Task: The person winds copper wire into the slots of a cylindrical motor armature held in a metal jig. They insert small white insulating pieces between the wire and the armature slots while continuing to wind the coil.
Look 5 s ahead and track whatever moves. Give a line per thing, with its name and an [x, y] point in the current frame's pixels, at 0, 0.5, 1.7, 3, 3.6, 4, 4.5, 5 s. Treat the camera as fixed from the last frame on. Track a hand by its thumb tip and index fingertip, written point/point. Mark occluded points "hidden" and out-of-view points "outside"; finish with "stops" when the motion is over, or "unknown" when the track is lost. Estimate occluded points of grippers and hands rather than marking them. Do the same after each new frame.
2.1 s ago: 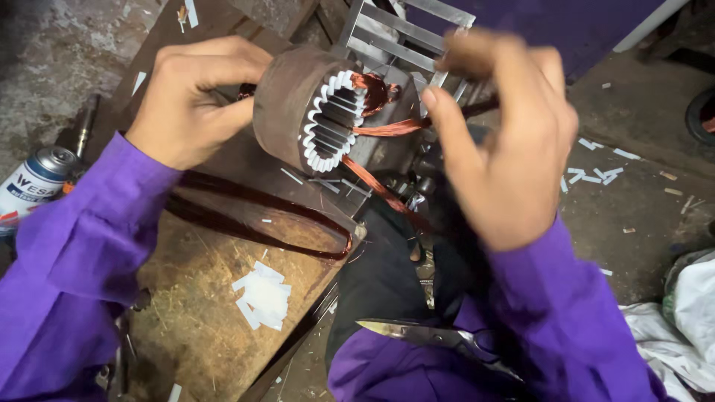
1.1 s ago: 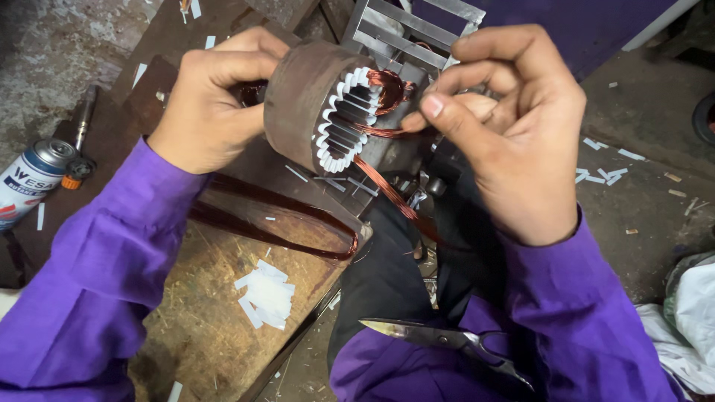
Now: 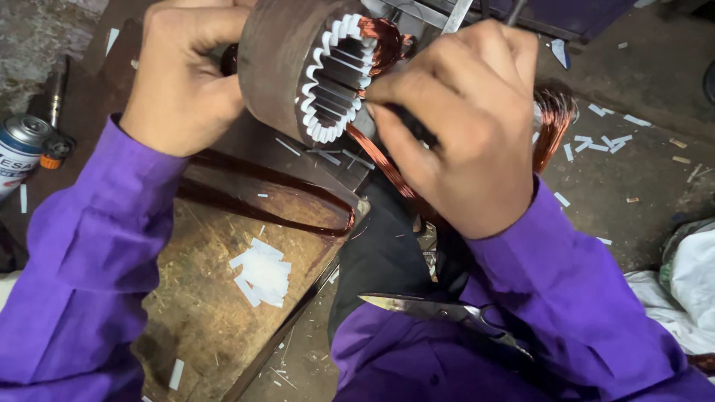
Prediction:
copper wire coil: [400, 185] [447, 85] [409, 198] [384, 175] [460, 202] [431, 228] [449, 261] [362, 155]
left hand: [287, 68]/[281, 42] [254, 65]/[250, 35] [276, 77]/[281, 55] [290, 87]/[285, 56] [294, 89]/[283, 65] [303, 172]/[291, 171] [436, 321]/[422, 271] [275, 168]/[376, 214]
right hand: [384, 107]/[383, 99] [418, 203]/[411, 166] [403, 238]/[410, 169] [379, 115]/[383, 87] [536, 252]/[538, 233] [532, 311]/[532, 268] [445, 139]/[400, 204] [445, 157]/[447, 136]

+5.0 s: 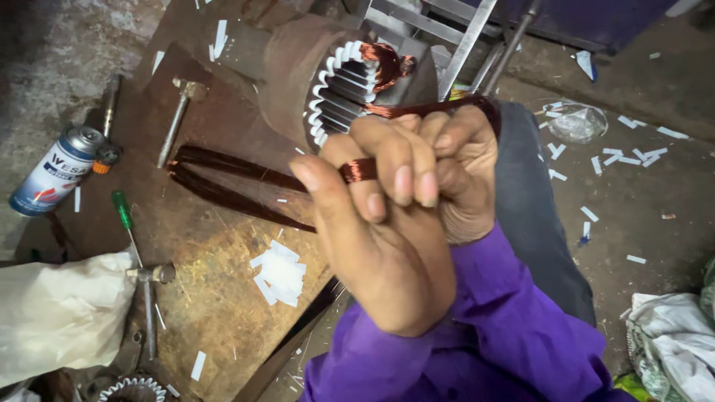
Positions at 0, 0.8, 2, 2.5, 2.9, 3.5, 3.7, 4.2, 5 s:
copper wire coil: [360, 171] [378, 170] [318, 220] [323, 218] [318, 209] [336, 200] [332, 202] [338, 203] [359, 230]
left hand: [279, 182]/[368, 226] [302, 97]/[289, 113] [298, 89]/[298, 63] [312, 103]/[304, 59] [289, 97]/[283, 71] [298, 92]/[278, 77] [285, 80]/[277, 66] [292, 81]/[286, 77] [297, 89]/[298, 84]
right hand: [440, 173]/[444, 153] [379, 101]/[397, 115] [369, 121]/[367, 115] [368, 115]/[380, 116] [376, 122]/[373, 107] [385, 118]/[372, 98] [387, 116]/[382, 102] [387, 118]/[378, 105] [382, 128]/[395, 122]

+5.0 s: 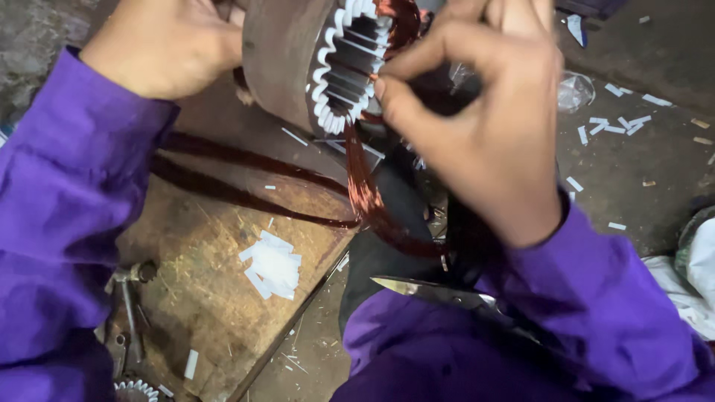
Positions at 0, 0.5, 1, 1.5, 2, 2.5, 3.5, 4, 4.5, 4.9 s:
copper wire coil: [378, 218] [331, 210] [331, 210] [331, 210] [331, 210] [331, 210] [331, 210] [331, 210] [385, 197] [384, 202]
metal scissors: [460, 297] [427, 289] [486, 253] [487, 271] [475, 285] [484, 288] [457, 289] stops
white insulating strip: hidden hidden [282, 339] [337, 290] [352, 295] [350, 296] [427, 314] [415, 100] [363, 66] [376, 73]
left hand: [285, 51]/[285, 45] [228, 267]/[208, 268] [286, 345]/[270, 343] [331, 304]/[340, 289] [346, 310]/[353, 304] [346, 308]/[351, 300] [418, 332]/[402, 315] [154, 130]/[154, 130] [260, 35]/[273, 1] [257, 35]/[268, 3]
right hand: [393, 97]/[409, 89] [436, 314]/[439, 295] [541, 305]/[520, 271] [494, 345]/[509, 325] [468, 341]/[498, 326] [494, 335]/[518, 335] [439, 311]/[441, 299] [429, 119]/[448, 106] [361, 66]/[361, 41] [362, 69]/[359, 47]

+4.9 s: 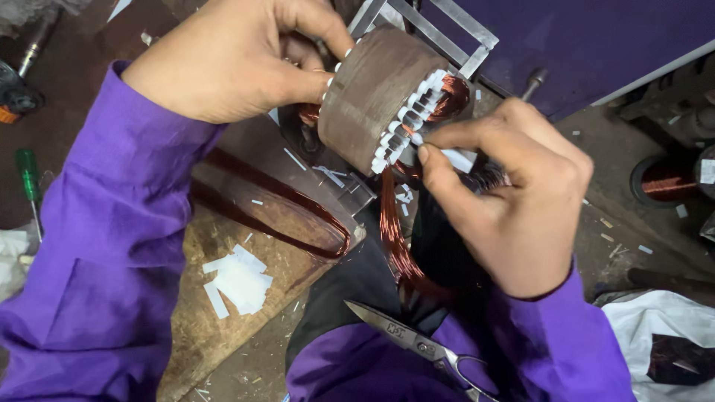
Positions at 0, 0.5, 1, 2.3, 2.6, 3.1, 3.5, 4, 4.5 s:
white insulating strip: [445, 154] [406, 138] hidden hidden hidden hidden hidden hidden hidden
left hand: [330, 88]/[346, 65] [328, 88]/[348, 75] [333, 88]/[351, 83] [299, 90]/[311, 78] [268, 81]/[294, 69] [282, 83]/[315, 74] [283, 95]/[299, 80] [313, 97]/[321, 70] [319, 90]/[330, 97]
right hand: [431, 147]/[438, 132] [414, 149]/[424, 129] [428, 136]/[442, 126] [448, 172]/[449, 143] [462, 169]/[441, 149] [456, 169]/[448, 149] [499, 152]/[455, 129] [475, 167]/[486, 147] [447, 198]/[473, 145]

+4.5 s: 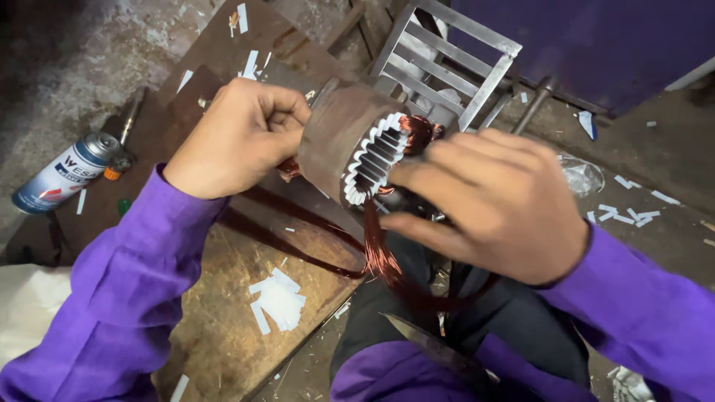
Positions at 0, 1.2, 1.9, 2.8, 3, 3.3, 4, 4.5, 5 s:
copper wire coil: [387, 268] [381, 274] [391, 270] [399, 280] [382, 281] [391, 273] [447, 282] [464, 179] [442, 197]
left hand: [296, 139]/[307, 143] [295, 140]/[312, 144] [308, 225]/[310, 159] [330, 204]/[312, 143] [326, 202]/[318, 152] [320, 199]/[321, 153] [299, 185]/[299, 130] [312, 164]/[338, 123] [325, 140]/[337, 127]
right hand: [395, 226]/[408, 177] [406, 194]/[414, 179] [398, 190]/[409, 168] [439, 185]/[445, 178] [381, 195]/[383, 178] [393, 197]/[398, 184] [480, 323]/[518, 239] [520, 205]/[522, 176] [410, 215]/[411, 171]

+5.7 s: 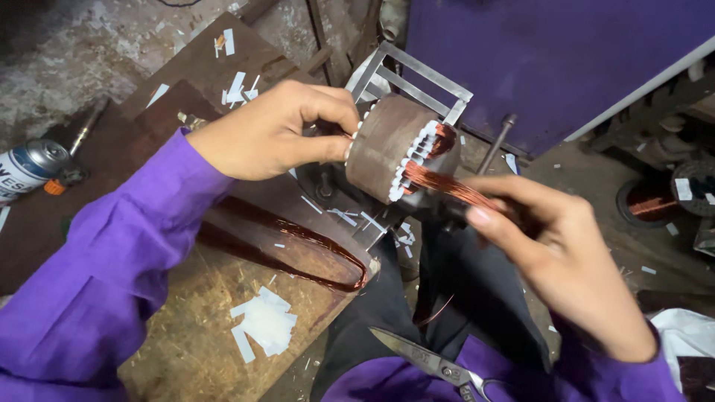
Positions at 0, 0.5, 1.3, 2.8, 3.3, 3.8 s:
copper wire coil: [456, 192] [396, 172] [433, 184] [431, 202] [417, 213] [418, 208]
left hand: [345, 155]/[349, 147] [333, 150]/[360, 140] [354, 164]/[377, 140] [333, 153]/[340, 141] [326, 155]/[336, 143] [325, 160]/[331, 148]
right hand: [472, 214]/[459, 188] [413, 180]/[398, 185] [409, 184]/[412, 174] [403, 191]/[413, 175] [390, 207]/[407, 190] [400, 195]/[416, 183]

